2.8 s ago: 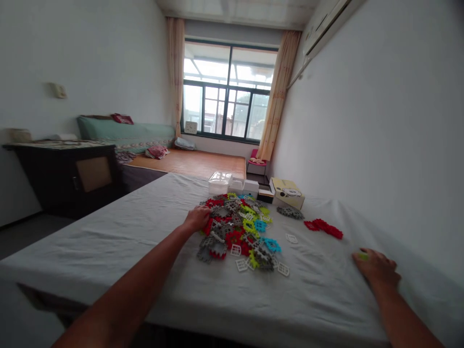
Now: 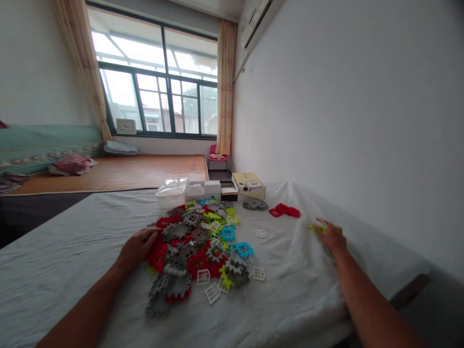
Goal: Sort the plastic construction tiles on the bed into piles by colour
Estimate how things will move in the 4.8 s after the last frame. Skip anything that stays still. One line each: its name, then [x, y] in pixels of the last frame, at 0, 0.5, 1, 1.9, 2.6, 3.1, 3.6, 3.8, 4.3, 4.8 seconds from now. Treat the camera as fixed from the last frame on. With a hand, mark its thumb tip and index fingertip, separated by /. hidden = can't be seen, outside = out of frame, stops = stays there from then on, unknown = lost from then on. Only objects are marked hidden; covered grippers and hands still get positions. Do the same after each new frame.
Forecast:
blue open frame tile: [244, 249] [244, 249] [256, 203] [283, 233] [289, 244] stops
right hand: [319, 227]/[319, 221] [263, 250]/[253, 237] [260, 202]/[258, 200] [276, 223]/[279, 225] [282, 215]/[282, 210] [271, 214]/[270, 218] [258, 228]/[256, 221] [270, 228]/[268, 223] [303, 234]/[297, 228] [299, 222]/[296, 215]

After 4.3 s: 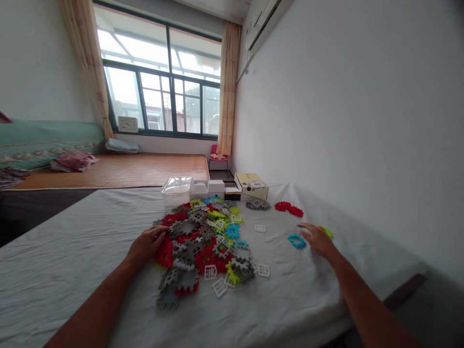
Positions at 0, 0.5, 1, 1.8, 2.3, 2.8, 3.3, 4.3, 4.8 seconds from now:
lime green window tile: hidden hidden [217, 231] [259, 213] [324, 226] [323, 229] stops
blue square tile: [232, 231] [232, 231] [232, 231] [232, 231] [232, 231] [232, 231] [250, 226] [298, 239] [298, 239]
solid grey tile: [241, 252] [241, 252] [241, 252] [241, 252] [241, 252] [241, 252] [241, 252] [233, 251] [232, 239]
right hand: [303, 233]/[298, 227] [300, 221]/[297, 215] [224, 234]/[220, 222] [264, 216]/[264, 209] [328, 228]/[331, 226] [245, 235]/[242, 226] [250, 230]/[250, 222] [243, 255]/[233, 248] [237, 237]/[234, 234]

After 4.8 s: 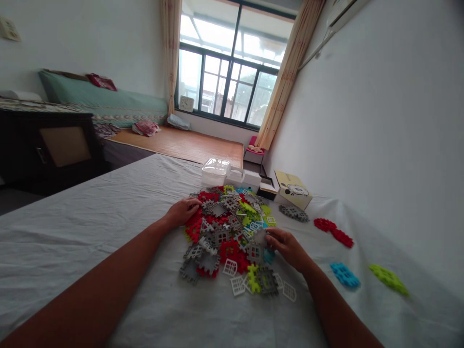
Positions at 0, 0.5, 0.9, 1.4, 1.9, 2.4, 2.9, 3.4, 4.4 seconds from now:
solid grey tile: [260, 238] [281, 230] [292, 212] stops
white lattice insert: [278, 281] [278, 281] [278, 281] [278, 281] [278, 281] [278, 281] [273, 263] [292, 241] hidden
right hand: [267, 239]/[262, 233] [286, 226]/[287, 225] [294, 208]/[295, 207] [270, 224]/[267, 220] [293, 225]/[291, 226] [285, 289]/[281, 271] [279, 271]/[279, 260] [292, 276]/[289, 263] [271, 253]/[265, 240]

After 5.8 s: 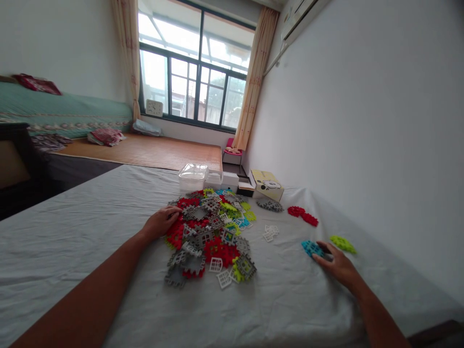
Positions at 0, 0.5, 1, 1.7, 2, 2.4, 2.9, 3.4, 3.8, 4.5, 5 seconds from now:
grey window tile: [246, 267] [243, 266] [282, 243] [271, 200] [266, 203] [266, 203] [266, 203] hidden hidden hidden hidden
grey toothed tile: [242, 246] [242, 246] [242, 246] [242, 246] [242, 246] [243, 244] [253, 224] [274, 205] [266, 203] hidden hidden
grey lattice tile: hidden hidden hidden [228, 238] [228, 238] [228, 238] [228, 238] [228, 238] [228, 238] [270, 212] [269, 214]
right hand: [315, 256]/[316, 245] [246, 274]/[242, 250] [281, 248]/[277, 236] [270, 200]/[272, 198] [246, 209]/[244, 208] [243, 249]/[238, 235] [250, 226]/[246, 220] [271, 206]/[277, 203] [244, 227]/[242, 223] [268, 215]/[270, 208] [270, 219]/[269, 217]

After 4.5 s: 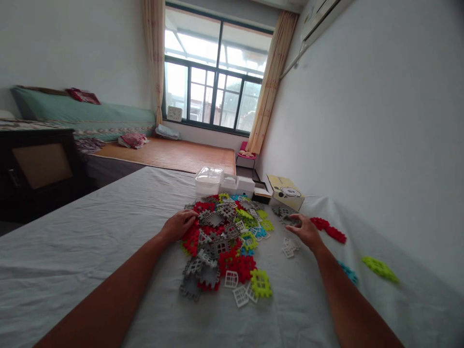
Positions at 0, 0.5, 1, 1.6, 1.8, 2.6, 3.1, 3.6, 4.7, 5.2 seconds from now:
grey window tile: [231, 231] [231, 231] [231, 231] [232, 232] [251, 220] [287, 224] [295, 228] [287, 220] [276, 217] [285, 215]
right hand: [287, 225]/[289, 217] [289, 229]/[288, 226] [288, 223]/[287, 220] [238, 241]/[231, 232] [252, 223]/[247, 219] [285, 221]/[287, 218] [294, 223]/[296, 222] [288, 224]/[286, 219] [274, 222]/[273, 214] [291, 214]/[288, 211]

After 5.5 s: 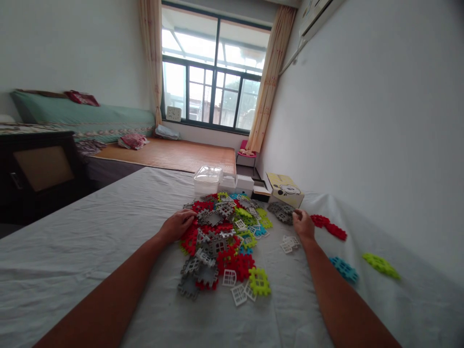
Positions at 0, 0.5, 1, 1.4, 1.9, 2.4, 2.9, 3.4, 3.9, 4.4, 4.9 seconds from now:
lime green toothed tile: [247, 239] [247, 239] [247, 238] [256, 235] [375, 261] [379, 264] stops
red window tile: [244, 265] [244, 265] [244, 265] [244, 265] [244, 265] [244, 265] [248, 261] [291, 227] [319, 219] stops
red toothed tile: hidden hidden hidden [228, 261] [228, 261] [228, 261] [228, 261] [228, 261] [228, 261] [228, 261] [241, 246]
right hand: [295, 214]/[295, 211] [276, 221]/[271, 217] [253, 254]/[249, 245] [260, 242]/[258, 240] [379, 259]/[378, 257] [316, 243]/[312, 238] [246, 279]/[245, 254] [294, 223]/[295, 225] [319, 220]/[319, 215] [237, 261]/[233, 246] [246, 256]/[245, 252]

